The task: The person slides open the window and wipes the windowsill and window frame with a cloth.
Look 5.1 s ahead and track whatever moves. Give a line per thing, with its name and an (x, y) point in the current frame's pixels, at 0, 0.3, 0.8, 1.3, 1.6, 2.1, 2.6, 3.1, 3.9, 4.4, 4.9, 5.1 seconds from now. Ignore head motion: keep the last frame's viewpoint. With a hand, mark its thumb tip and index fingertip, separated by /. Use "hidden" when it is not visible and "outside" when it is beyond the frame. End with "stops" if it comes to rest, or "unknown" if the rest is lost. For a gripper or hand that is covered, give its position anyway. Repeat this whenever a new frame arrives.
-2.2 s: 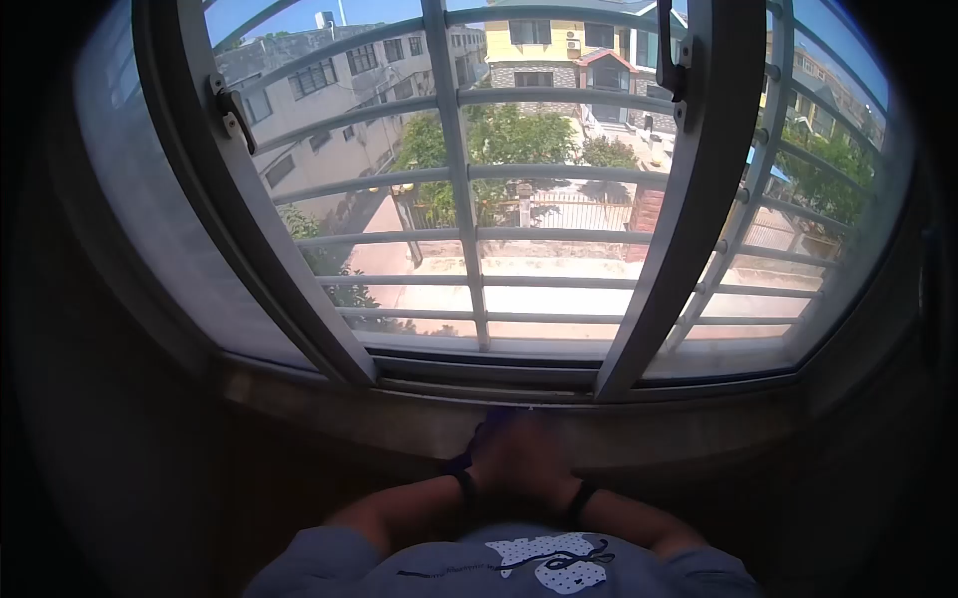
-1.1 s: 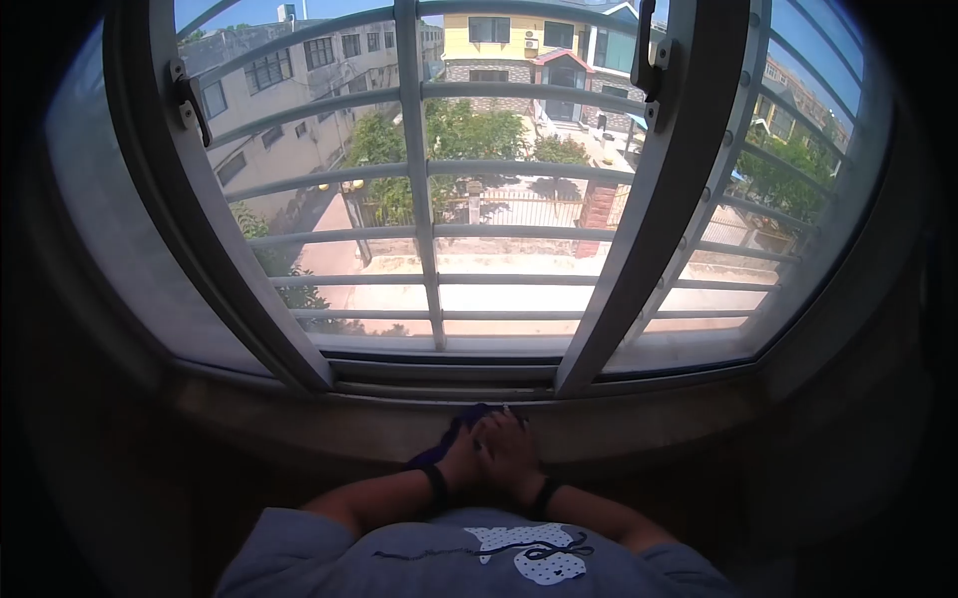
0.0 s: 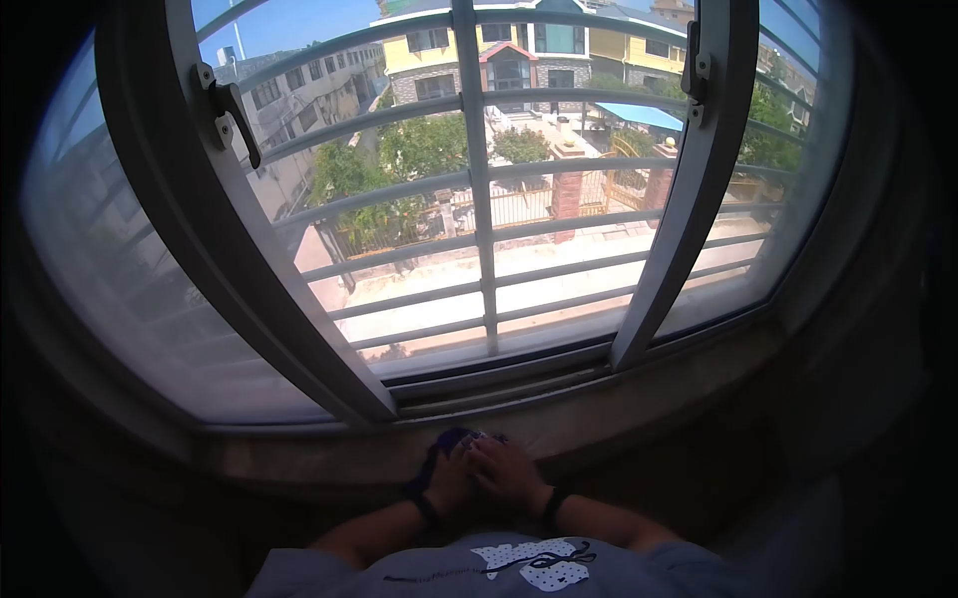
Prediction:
purple cloth: (446, 451) (457, 451) (395, 456) (261, 459) (257, 455) (300, 454) (294, 471) (261, 470) (243, 464) (214, 453) (205, 450) (204, 449)
sliding mesh window screen: (150, 277) (150, 277) (150, 277) (150, 277) (150, 277) (150, 277) (150, 277) (162, 286) (282, 248) (191, 293) (149, 323) (144, 319)
left hand: (492, 473)/(491, 450) (501, 476)/(500, 459) (427, 497)/(432, 478) (279, 487)/(286, 473) (281, 492)/(284, 472) (324, 499)/(337, 477) (310, 503)/(314, 470) (269, 490)/(264, 462) (246, 478)/(239, 447) (220, 465)/(203, 435) (213, 460)/(186, 429) (212, 456)/(183, 426)
right hand: (475, 477)/(470, 453) (479, 474)/(476, 459) (413, 487)/(416, 467) (270, 487)/(272, 471) (270, 488)/(266, 473) (318, 490)/(316, 473) (318, 462)/(317, 444) (323, 429)/(331, 416) (391, 420)/(418, 429) (202, 446)/(204, 429) (210, 429)/(219, 424) (227, 425)/(237, 425)

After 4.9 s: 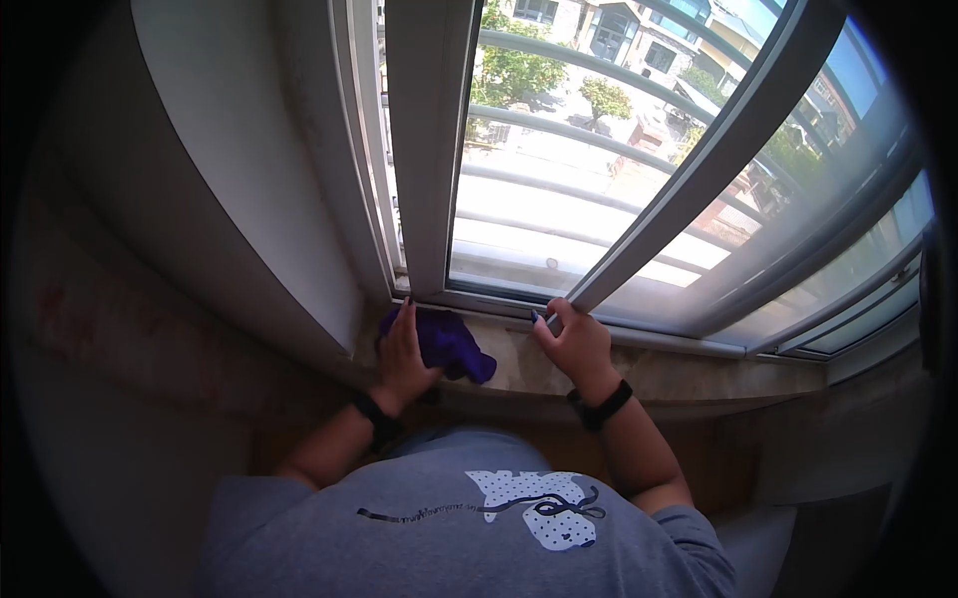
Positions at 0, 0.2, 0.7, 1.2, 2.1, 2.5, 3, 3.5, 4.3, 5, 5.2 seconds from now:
purple cloth: (443, 344) (445, 343) (435, 330) (432, 344) (426, 344) (401, 327) (513, 356) (546, 368) (553, 373) (738, 400) (752, 396)
sliding mesh window screen: (801, 217) (834, 233) (801, 244) (801, 244) (801, 244) (801, 244) (799, 260) (798, 250) (883, 314) stops
left hand: (445, 359)/(411, 304) (446, 353)/(407, 298) (449, 333)/(405, 283) (449, 323)/(414, 287) (450, 324)/(422, 293) (453, 333)/(423, 297) (525, 387)/(535, 347) (545, 400)/(564, 361) (561, 420)/(580, 395) (729, 410)/(745, 406) (744, 406)/(760, 403)
right hand: (541, 320)/(554, 314) (575, 319)/(584, 321) (440, 334)/(435, 321) (413, 309)/(407, 278) (416, 311)/(405, 280) (420, 347)/(407, 309) (590, 342)/(599, 347) (624, 337)/(625, 329) (588, 380)/(595, 355) (725, 477)/(728, 467) (744, 467)/(743, 461)

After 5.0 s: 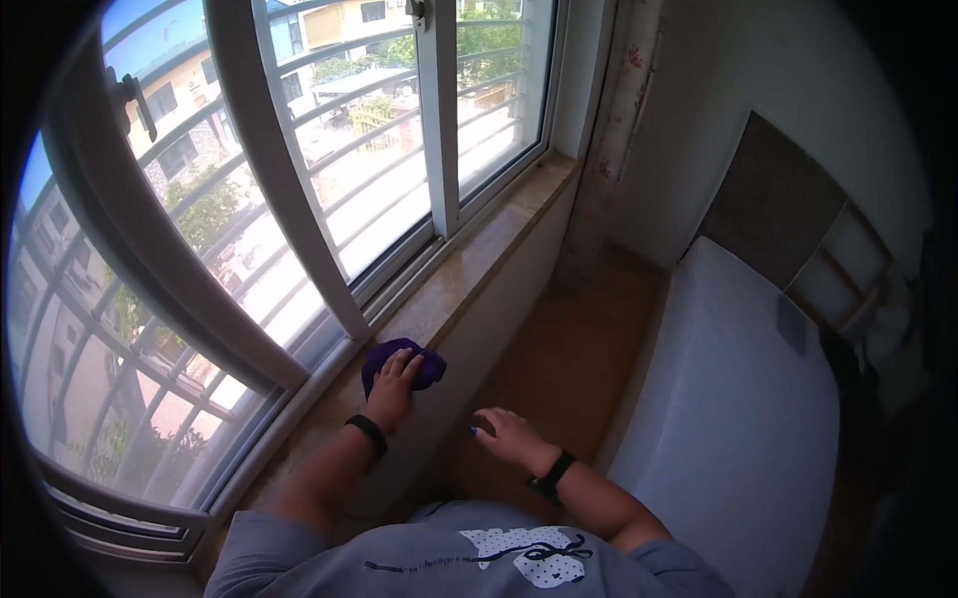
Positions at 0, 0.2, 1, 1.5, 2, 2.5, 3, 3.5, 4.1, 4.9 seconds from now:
purple cloth: (403, 366) (426, 333) (461, 277) (466, 269) (473, 255) (449, 262) (459, 265) (497, 224) (468, 240) (382, 336)
left hand: (406, 383)/(420, 357) (431, 350)/(444, 324) (482, 300)/(486, 272) (488, 283)/(482, 261) (495, 268)/(487, 247) (488, 278)/(467, 258) (486, 285)/(460, 260) (510, 246)/(502, 226) (494, 260)/(474, 240) (412, 362)/(380, 341)
right hand: (479, 433)/(480, 414) (498, 394)/(497, 384) (462, 193)/(467, 185) (464, 188)/(458, 183) (465, 187)/(463, 183) (470, 263)/(474, 269) (476, 263)/(482, 265) (514, 222)/(522, 227) (479, 244)/(486, 249) (387, 354)/(398, 350)

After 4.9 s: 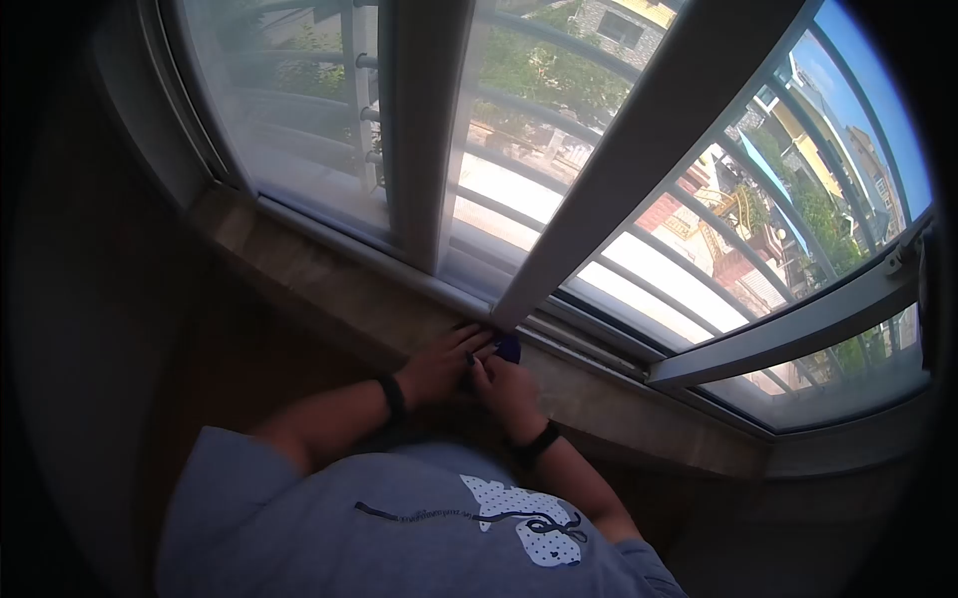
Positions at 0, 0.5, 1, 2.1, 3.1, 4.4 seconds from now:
purple cloth: (497, 348) (481, 342) (360, 291) (214, 196) (212, 193) (200, 196)
left hand: (477, 391)/(491, 347) (470, 380)/(481, 339) (354, 321)/(367, 288) (211, 217)/(214, 191) (204, 226)/(216, 196) (194, 228)/(198, 216)
right hand: (473, 364)/(484, 372) (462, 359)/(471, 368) (343, 306)/(353, 314) (191, 219)/(206, 209) (193, 195)/(202, 202) (198, 190)/(207, 205)

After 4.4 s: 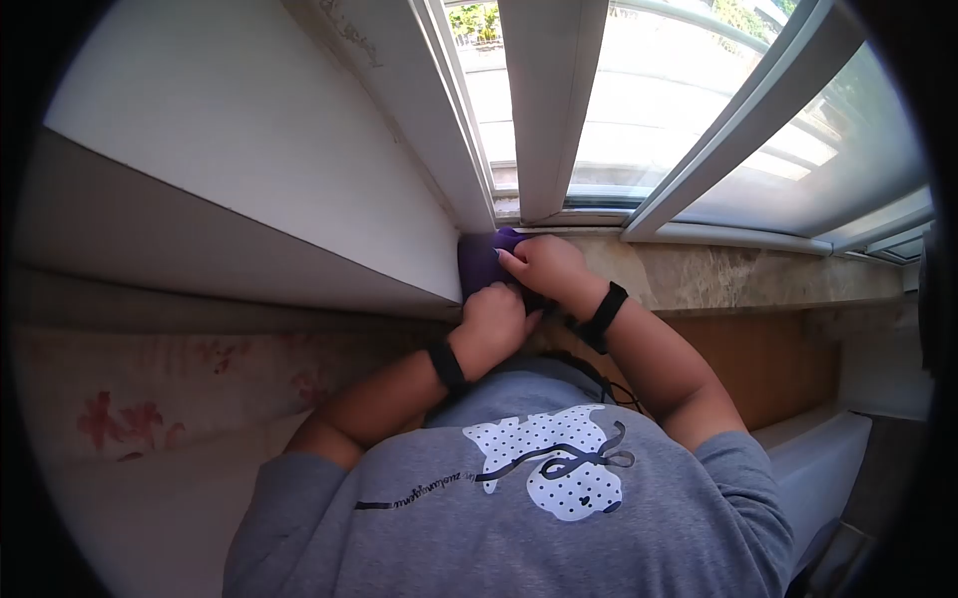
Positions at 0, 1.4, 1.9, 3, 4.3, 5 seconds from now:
purple cloth: (494, 265) (536, 271) (660, 275) (747, 279) (744, 283) (680, 267)
left hand: (538, 317)/(515, 296) (555, 326)/(537, 305) (658, 323)/(645, 303) (734, 322)/(737, 304) (734, 325)/(733, 303) (675, 322)/(675, 298)
right hand: (500, 258)/(524, 271) (556, 280)/(572, 296) (692, 272)/(680, 302) (765, 289)/(755, 306) (761, 288)/(748, 314) (702, 277)/(692, 303)

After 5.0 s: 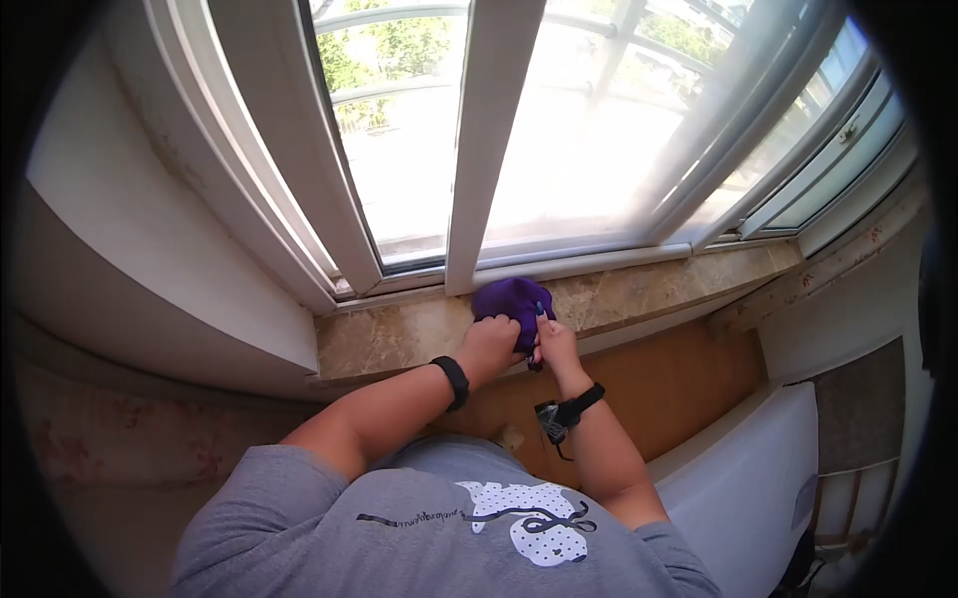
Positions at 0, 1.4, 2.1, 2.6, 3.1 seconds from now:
purple cloth: (512, 308) (344, 330) (367, 331) (340, 345) (339, 341)
left hand: (517, 359)/(509, 337) (388, 365)/(360, 370) (401, 372)/(383, 366) (381, 371)/(376, 381) (378, 369)/(369, 381)
right hand: (538, 312)/(535, 339) (357, 317)/(379, 330) (390, 329)/(405, 344) (346, 342)/(372, 353) (345, 335)/(367, 351)

